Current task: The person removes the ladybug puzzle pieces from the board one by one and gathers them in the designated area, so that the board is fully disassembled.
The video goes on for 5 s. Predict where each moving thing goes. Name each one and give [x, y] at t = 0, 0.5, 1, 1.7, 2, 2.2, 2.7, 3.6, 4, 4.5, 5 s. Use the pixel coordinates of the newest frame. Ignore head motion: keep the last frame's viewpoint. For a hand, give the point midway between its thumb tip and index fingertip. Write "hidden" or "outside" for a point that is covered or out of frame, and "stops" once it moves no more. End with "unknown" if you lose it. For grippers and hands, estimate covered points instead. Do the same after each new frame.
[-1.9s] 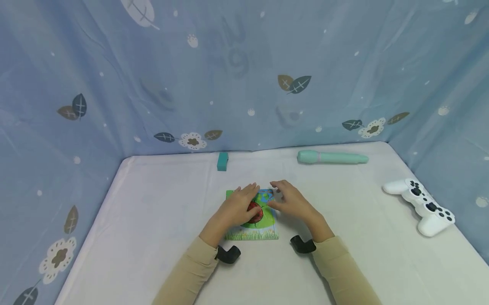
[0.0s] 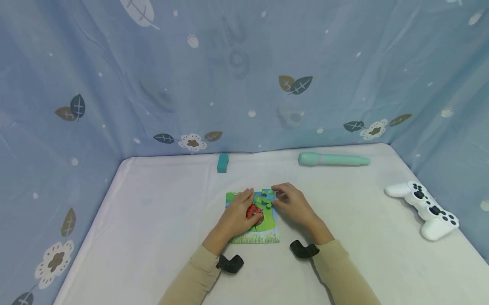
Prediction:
blue and green corner puzzle piece: [267, 194] [303, 185] [343, 189] [351, 191] stops
left hand: [259, 204] [259, 205] [259, 204] [259, 205] [259, 204] [259, 204] [253, 203] [245, 205] stops
right hand: [273, 195] [310, 185] [350, 187] [358, 189] [358, 184] [348, 179] [294, 185] [255, 203] stops

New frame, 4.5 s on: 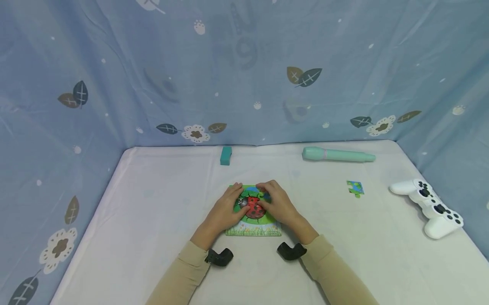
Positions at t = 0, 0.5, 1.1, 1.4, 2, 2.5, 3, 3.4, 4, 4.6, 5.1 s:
blue, green and red edge puzzle piece: [253, 191] [253, 192] [283, 184] [311, 183] [329, 184] stops
right hand: [258, 195] [259, 195] [289, 185] [318, 184] [337, 186] [339, 185] [327, 181] [297, 188] [250, 197] [244, 204] [244, 205]

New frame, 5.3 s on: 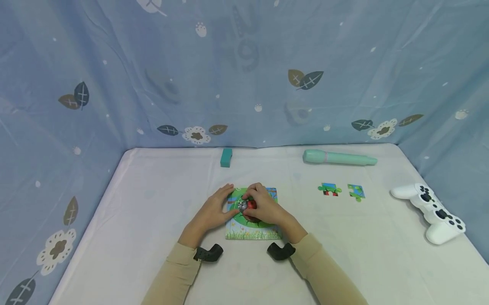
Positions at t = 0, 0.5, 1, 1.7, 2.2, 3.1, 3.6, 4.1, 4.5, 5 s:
green corner puzzle piece with antenna: [238, 195] [238, 196] [239, 196] [291, 183] [303, 186] stops
left hand: [237, 199] [237, 200] [237, 199] [237, 200] [237, 200] [239, 198] [257, 212] stops
right hand: [244, 206] [243, 198] [247, 194] [296, 183] [309, 186] [294, 194] [275, 211] stops

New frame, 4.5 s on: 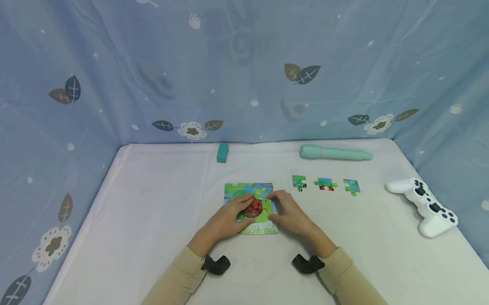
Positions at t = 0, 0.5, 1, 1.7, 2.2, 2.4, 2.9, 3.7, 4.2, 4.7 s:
lime green and red edge puzzle piece: [265, 206] [264, 206] [280, 197] [336, 201] [353, 203] stops
right hand: [269, 208] [268, 206] [286, 197] [344, 200] [361, 205] [362, 205] [366, 203] [346, 197] [285, 194] [257, 202]

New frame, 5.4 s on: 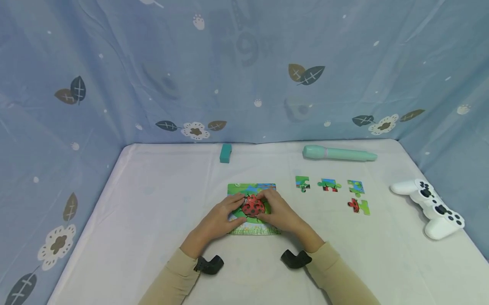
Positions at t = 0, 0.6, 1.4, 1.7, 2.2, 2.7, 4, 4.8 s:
red black-spotted center puzzle piece: [253, 206] [253, 204] [302, 196] [323, 199] [332, 201] stops
right hand: [257, 209] [259, 204] [309, 197] [330, 199] [339, 202] [340, 204] [255, 210] [243, 208]

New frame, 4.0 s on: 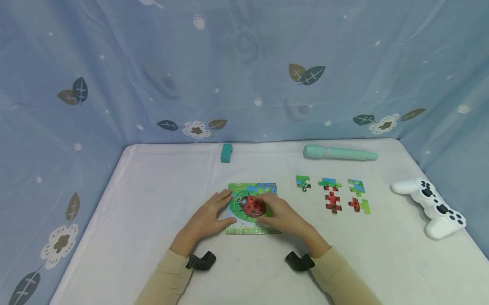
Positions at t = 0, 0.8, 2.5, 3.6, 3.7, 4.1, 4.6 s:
green edge puzzle piece with ladybug head: [239, 205] [240, 205] [241, 204] [296, 194] [302, 196] [305, 199] [306, 199]
right hand: [256, 210] [244, 208] [244, 207] [302, 195] [307, 197] [312, 201] [310, 200]

